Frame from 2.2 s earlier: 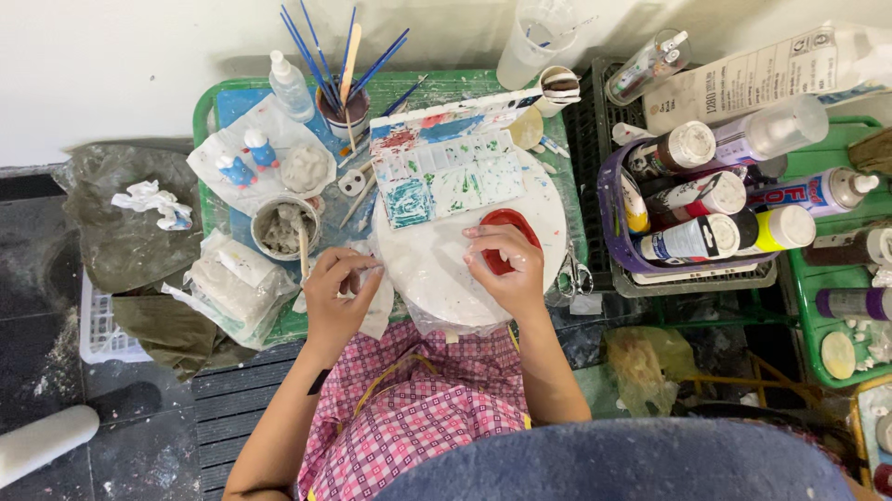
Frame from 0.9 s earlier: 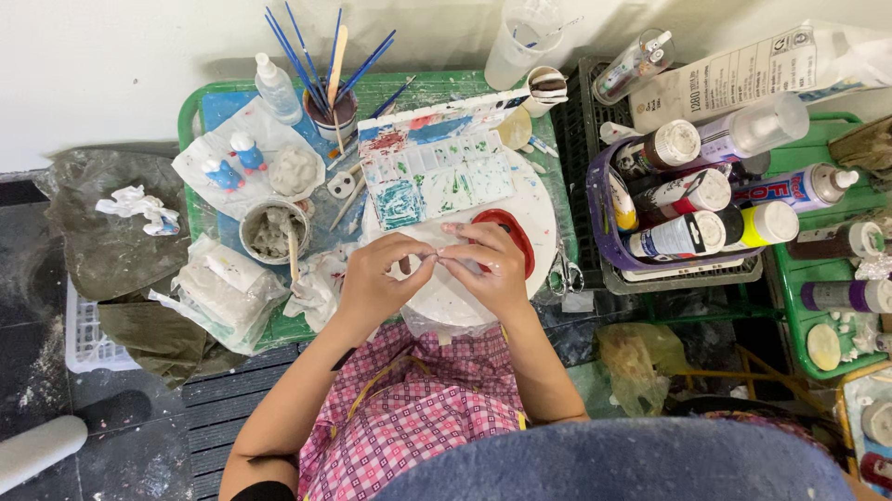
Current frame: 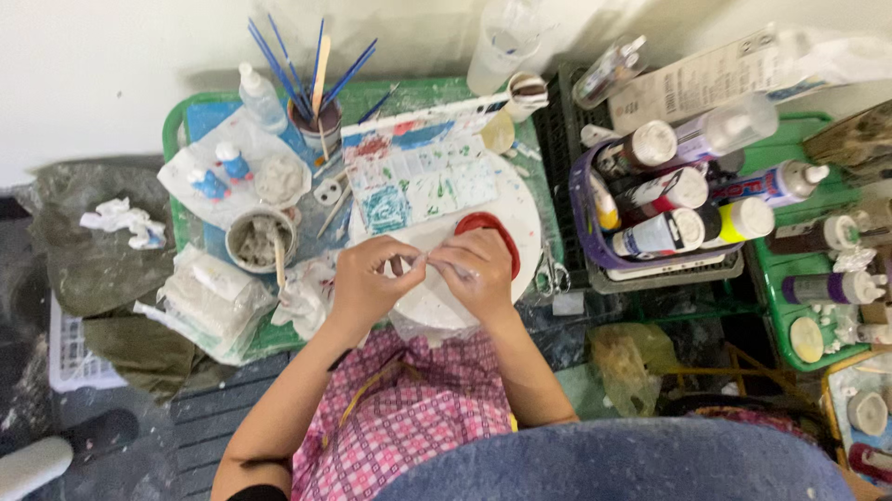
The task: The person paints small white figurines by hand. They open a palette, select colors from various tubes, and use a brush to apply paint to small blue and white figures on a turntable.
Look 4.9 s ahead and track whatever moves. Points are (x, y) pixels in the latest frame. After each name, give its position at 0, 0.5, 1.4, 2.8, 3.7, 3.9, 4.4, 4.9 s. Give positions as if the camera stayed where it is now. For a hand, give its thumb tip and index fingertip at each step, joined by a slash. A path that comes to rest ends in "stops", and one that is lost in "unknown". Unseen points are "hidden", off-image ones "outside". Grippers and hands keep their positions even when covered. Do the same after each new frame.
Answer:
paint-stained white tissue: (309, 292) (348, 300) (348, 303) (348, 301) (348, 301) (349, 308) (350, 310) (351, 300)
left hand: (422, 263)/(417, 257) (335, 277)/(332, 283) (329, 287)/(328, 277) (324, 287)/(319, 281) (327, 292)/(316, 284) (339, 294)/(333, 285) (348, 293)/(349, 282) (332, 288)/(324, 284)
right hand: (433, 260)/(438, 256) (398, 262)/(380, 253) (383, 275)/(379, 257) (384, 272)/(379, 263) (380, 276)/(374, 268) (364, 294)/(357, 278) (359, 294)/(359, 284) (382, 272)/(382, 271)

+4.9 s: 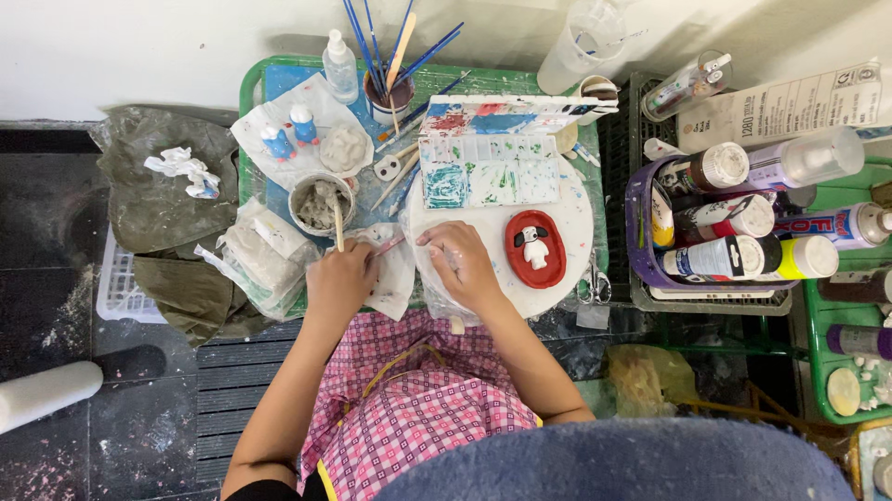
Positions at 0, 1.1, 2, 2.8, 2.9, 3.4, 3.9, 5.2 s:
bright red paint bottle with white cap: (742, 256) (742, 256) (742, 256) (795, 287) (806, 296) (822, 302) (848, 284) outside
dark red paint bottle with white cap: (728, 217) (728, 217) (728, 217) (728, 217) (728, 217) (728, 217) (728, 217) (738, 244)
yellow paint bottle with white cap: (804, 257) (804, 257) (804, 257) (804, 257) (804, 257) (804, 257) (804, 257) outside
blue and white paint tube: (700, 259) (700, 259) (700, 259) (726, 262) (742, 273) (792, 277) (865, 284) (865, 284)
paint-stained white tissue: (390, 274) (360, 244) (360, 244) hidden hidden hidden hidden hidden
left hand: (376, 259)/(368, 254) (542, 222)/(540, 216) (740, 252)/(763, 255) (730, 248)/(736, 241) (748, 261)/(767, 249) (759, 317)/(819, 278) (763, 299)/(833, 256) (803, 284)/(838, 246)
right hand: (431, 250)/(431, 250) (605, 227)/(612, 222) (795, 340)/(800, 326) (772, 300)/(860, 306) (778, 309)/(866, 316) (751, 306)/(830, 305) (779, 314)/(822, 303) (813, 301)/(867, 318)

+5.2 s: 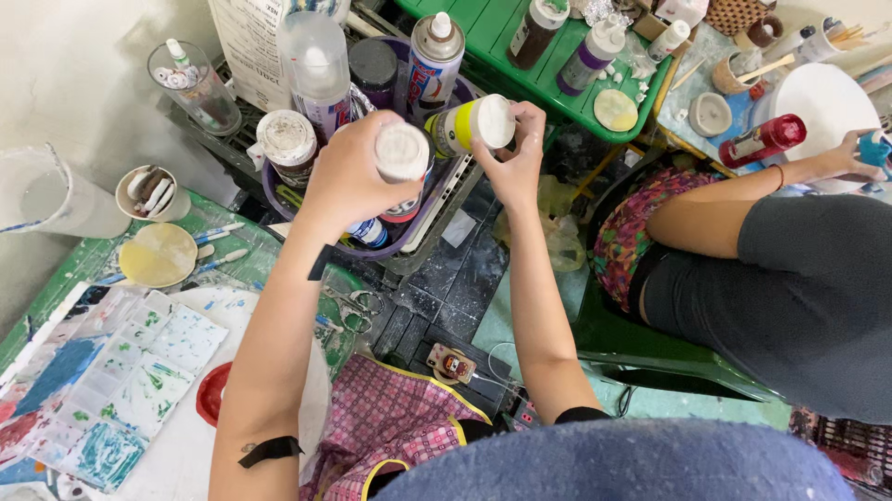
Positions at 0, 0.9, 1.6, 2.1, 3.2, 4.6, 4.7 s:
bright red paint bottle with white cap: (401, 209) (401, 209) (401, 209) (401, 209) (392, 188) stops
dark red paint bottle with white cap: (397, 153) (413, 131) (392, 158) (373, 171) (354, 151) stops
yellow paint bottle with white cap: (471, 125) (438, 119) stops
left hand: (420, 183)/(399, 128) (437, 160)/(410, 93) (417, 188)/(394, 124) (394, 198)/(375, 140) (399, 210)/(395, 150) stops
right hand: (473, 140)/(511, 108) (442, 187)/(448, 130) (408, 218)/(411, 148) (408, 188)/(413, 176) (416, 196)/(419, 183) (412, 198)/(417, 166) (420, 186)/(424, 156)

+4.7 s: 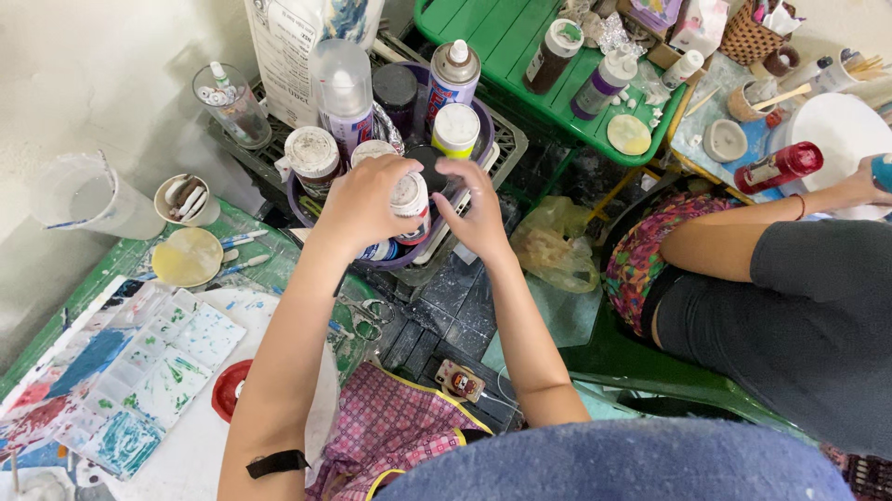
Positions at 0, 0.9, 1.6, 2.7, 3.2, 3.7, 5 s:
bright red paint bottle with white cap: (408, 202) (407, 207) (412, 209) (407, 215) (391, 224) stops
left hand: (416, 221)/(414, 167) (414, 228)/(409, 180) (417, 228)/(411, 182) (402, 222)/(402, 201) (219, 374)/(204, 373) outside outside
right hand: (438, 199)/(443, 170) (432, 208)/(456, 199) (434, 209)/(457, 201) (440, 205)/(444, 188) (302, 253)/(295, 247) (164, 424)/(136, 433) (166, 442)/(144, 440)

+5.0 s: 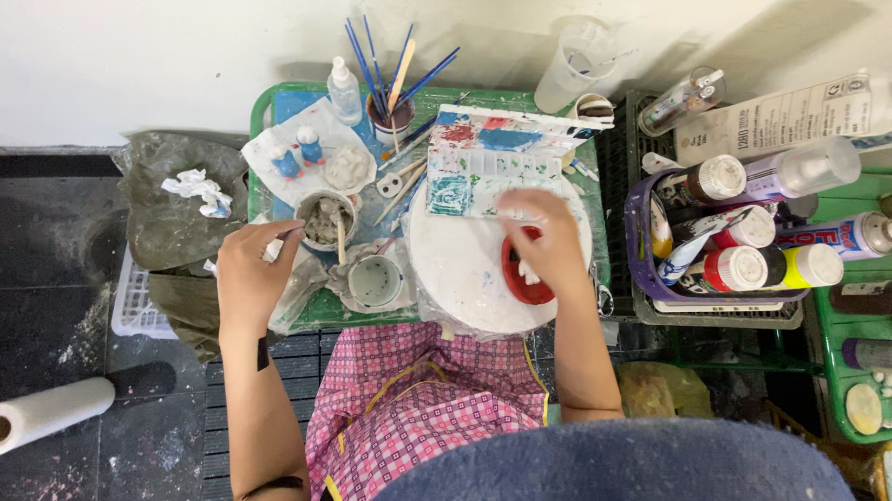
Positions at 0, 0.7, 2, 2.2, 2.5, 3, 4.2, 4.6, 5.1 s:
white folding paint palette: (499, 163) (493, 183) (497, 165) (501, 165) (507, 162) (507, 162) (487, 161) (499, 174) (493, 172)
left hand: (298, 230)/(295, 221) (318, 224)/(318, 198) (341, 197)/(349, 181) (365, 193)/(372, 183) (418, 204)/(423, 204) (443, 211)/(442, 212) (341, 73)/(345, 48) (335, 71)/(331, 57) (351, 79)/(329, 68)
right hand: (502, 221)/(502, 206) (566, 182)/(569, 172) (577, 135)/(569, 108) (582, 151)/(582, 115) (602, 189)/(621, 151) (601, 215)/(598, 208) (536, 144)/(534, 111) (537, 197)/(534, 184) (529, 203)/(529, 192)

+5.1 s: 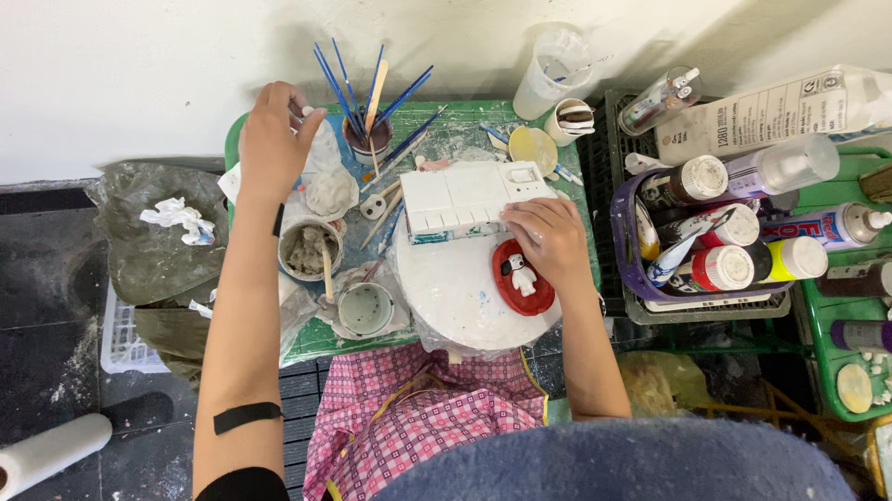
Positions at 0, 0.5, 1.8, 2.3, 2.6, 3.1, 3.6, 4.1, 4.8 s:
white and blue ceramic water cup: (365, 309) (365, 309) (365, 309) (365, 309) (365, 309) (365, 309) (365, 309) (361, 305) (384, 318)
paint-stained white tissue: (339, 321) (339, 321) (339, 321) (339, 321) (339, 321) (339, 321) (339, 321) (337, 330) (387, 359)
small clear spray bottle: (319, 136) (325, 133) (309, 121) stops
left hand: (324, 115)/(300, 106) (324, 111)/(312, 102) (231, 290)/(211, 266) (266, 298)/(232, 265) (286, 249)/(282, 243) (331, 265)/(327, 243) (326, 339)/(317, 322) (364, 332)/(332, 292) (391, 338)/(351, 300)
right hand: (510, 225)/(508, 215) (518, 162)/(514, 151) (498, 232)/(491, 224) (508, 229)/(507, 219) (546, 235)/(538, 231) (550, 255)/(553, 244) (398, 341)/(394, 331) (397, 331)/(396, 322) (391, 354)/(402, 282)

